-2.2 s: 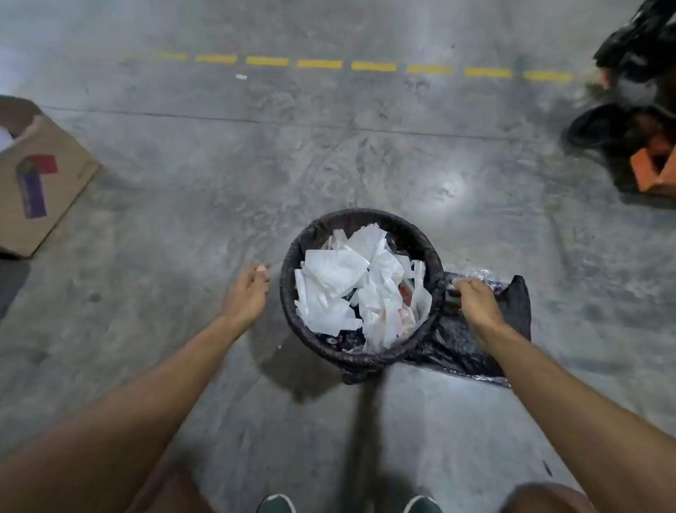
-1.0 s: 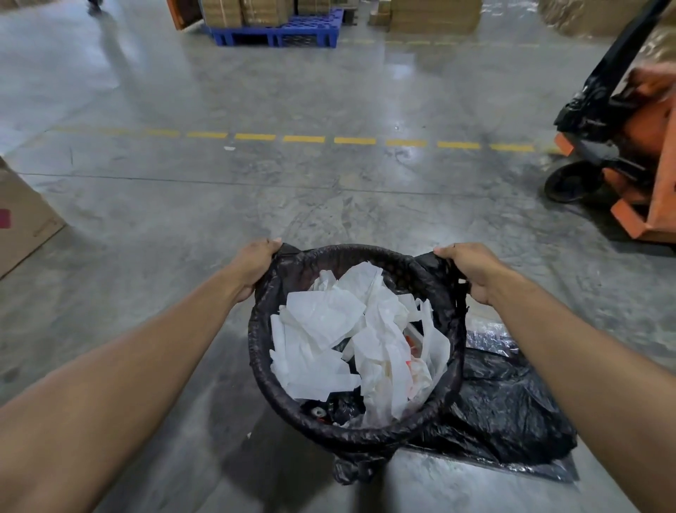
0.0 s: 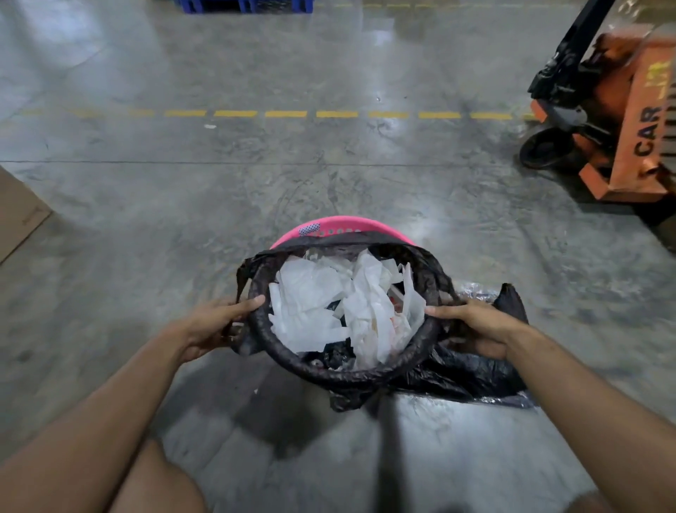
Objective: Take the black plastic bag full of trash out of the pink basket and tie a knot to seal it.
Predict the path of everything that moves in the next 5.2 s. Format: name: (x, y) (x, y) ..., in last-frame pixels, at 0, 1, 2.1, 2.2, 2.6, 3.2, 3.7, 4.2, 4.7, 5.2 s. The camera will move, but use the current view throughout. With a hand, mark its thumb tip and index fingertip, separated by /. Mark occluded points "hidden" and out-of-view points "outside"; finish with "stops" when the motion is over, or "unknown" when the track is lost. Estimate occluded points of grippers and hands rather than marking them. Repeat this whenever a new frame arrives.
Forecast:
black plastic bag full of trash: (346, 312) (346, 292) (345, 314) (345, 315) (343, 321) (349, 315) stops
left hand: (265, 303)/(268, 313) (219, 201)/(224, 212) (344, 227)/(376, 247) (345, 229)/(375, 250) (329, 223)/(353, 246) (355, 262)/(353, 266) (339, 252)/(342, 240) (294, 303)/(286, 296) (319, 248)/(322, 269) (364, 248)/(364, 265)
right hand: (423, 318)/(422, 310) (470, 213)/(468, 219) (372, 250)/(358, 234) (369, 248)/(358, 239) (356, 291)/(356, 295) (370, 245)/(345, 215) (371, 251)/(364, 245) (410, 277)/(414, 278) (418, 262)/(409, 261) (392, 228)/(381, 198)

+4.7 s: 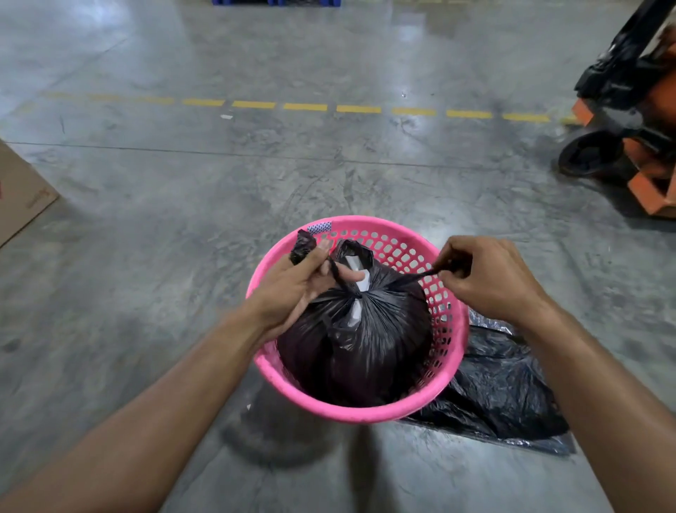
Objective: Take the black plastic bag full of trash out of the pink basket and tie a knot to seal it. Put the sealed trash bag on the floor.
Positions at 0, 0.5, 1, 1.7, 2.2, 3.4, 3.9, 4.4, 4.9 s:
black plastic bag full of trash: (357, 328) (363, 333) (358, 334) (360, 342) (360, 336) (360, 329) (371, 327) (374, 310) (277, 157)
left hand: (327, 250)/(329, 276) (381, 254)/(380, 276) (348, 246)/(369, 270) (368, 263)/(358, 290) (352, 258)/(373, 266) (328, 264)/(335, 248) (371, 309)/(367, 293) (365, 241)/(361, 234) outside
right hand: (446, 275)/(436, 273) (419, 233)/(407, 193) (402, 269)/(399, 267) (368, 300)/(357, 269) (386, 269)/(381, 237) (422, 255)/(431, 231) (447, 273)/(449, 269) (451, 277)/(452, 276) (421, 137)/(401, 124)

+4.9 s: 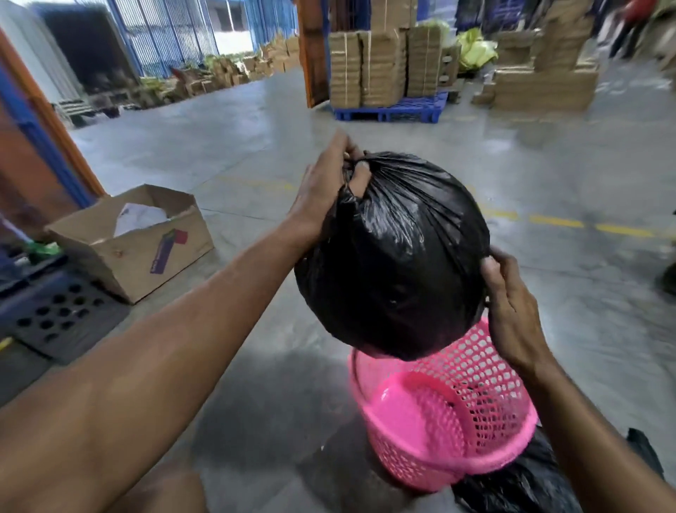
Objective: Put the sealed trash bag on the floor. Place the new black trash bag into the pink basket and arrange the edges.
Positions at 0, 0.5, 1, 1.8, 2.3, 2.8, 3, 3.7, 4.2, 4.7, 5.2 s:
black plastic bag full of trash: (393, 254) (154, 275) (96, 330) (65, 327) (150, 333) stops
empty black plastic bag: (533, 481) (533, 481) (533, 481) (533, 481) (533, 481) (533, 481) (533, 481) (533, 481) (557, 476) (646, 431) outside
pink plastic basket: (438, 402) (438, 402) (438, 402) (438, 402) (438, 402) (438, 402) (438, 402) (417, 385) (423, 383) (427, 382) (429, 397)
left hand: (362, 162)/(355, 160) (64, 206)/(55, 211) (20, 291)/(3, 288) (58, 355)/(46, 343) (67, 320)/(73, 310) (267, 347)/(278, 343) (351, 416)/(362, 404) (462, 480)/(439, 461) (457, 471)/(445, 456) (464, 456)/(452, 447) (478, 337)/(458, 323)
right hand: (484, 260)/(475, 245) (174, 311)/(187, 223) (110, 334)/(117, 283) (76, 341)/(88, 305) (112, 306)/(119, 303) (303, 299)/(309, 293) (371, 306)/(377, 302) (633, 507)/outside (592, 506)/(601, 511) outside outside

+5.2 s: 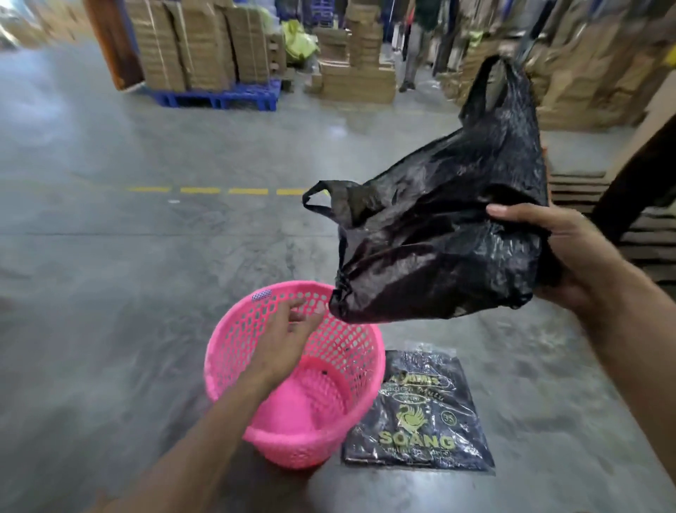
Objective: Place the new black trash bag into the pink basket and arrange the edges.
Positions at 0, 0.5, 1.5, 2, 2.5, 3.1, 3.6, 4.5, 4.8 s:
empty black plastic bag: (438, 227) (312, 310) (294, 368) (294, 368) (299, 350) (294, 385) (300, 366) (298, 360) (301, 360)
left hand: (325, 310)/(310, 301) (252, 315)/(251, 304) (286, 319)/(270, 327) (190, 307)/(198, 303) (209, 356)/(197, 323) (216, 445)/(199, 355) (212, 323)/(213, 334) (245, 283)/(239, 291) (247, 292)/(247, 300)
right hand: (493, 215)/(463, 207) (373, 302)/(392, 296) (284, 316)/(300, 311) (385, 291)/(369, 273) (392, 339)/(401, 310) (382, 440)/(394, 358) (379, 316)/(387, 329) (338, 286)/(346, 289) (332, 283)/(345, 286)

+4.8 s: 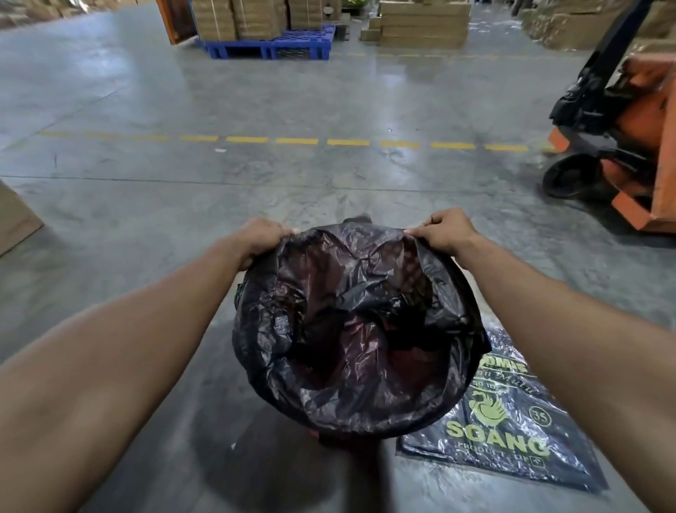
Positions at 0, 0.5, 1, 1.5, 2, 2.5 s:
pink plastic basket: (355, 341) (357, 344) (355, 348) (357, 355) (361, 373) (360, 372)
left hand: (295, 239)/(294, 248) (259, 276)/(271, 298) (242, 292)/(256, 305) (263, 324)/(272, 296) (263, 329)/(272, 313) (259, 327)/(264, 313)
right hand: (402, 235)/(420, 239) (452, 291)/(446, 306) (447, 315)/(444, 321) (450, 305)/(443, 291) (440, 316)/(432, 321) (441, 306)/(425, 319)

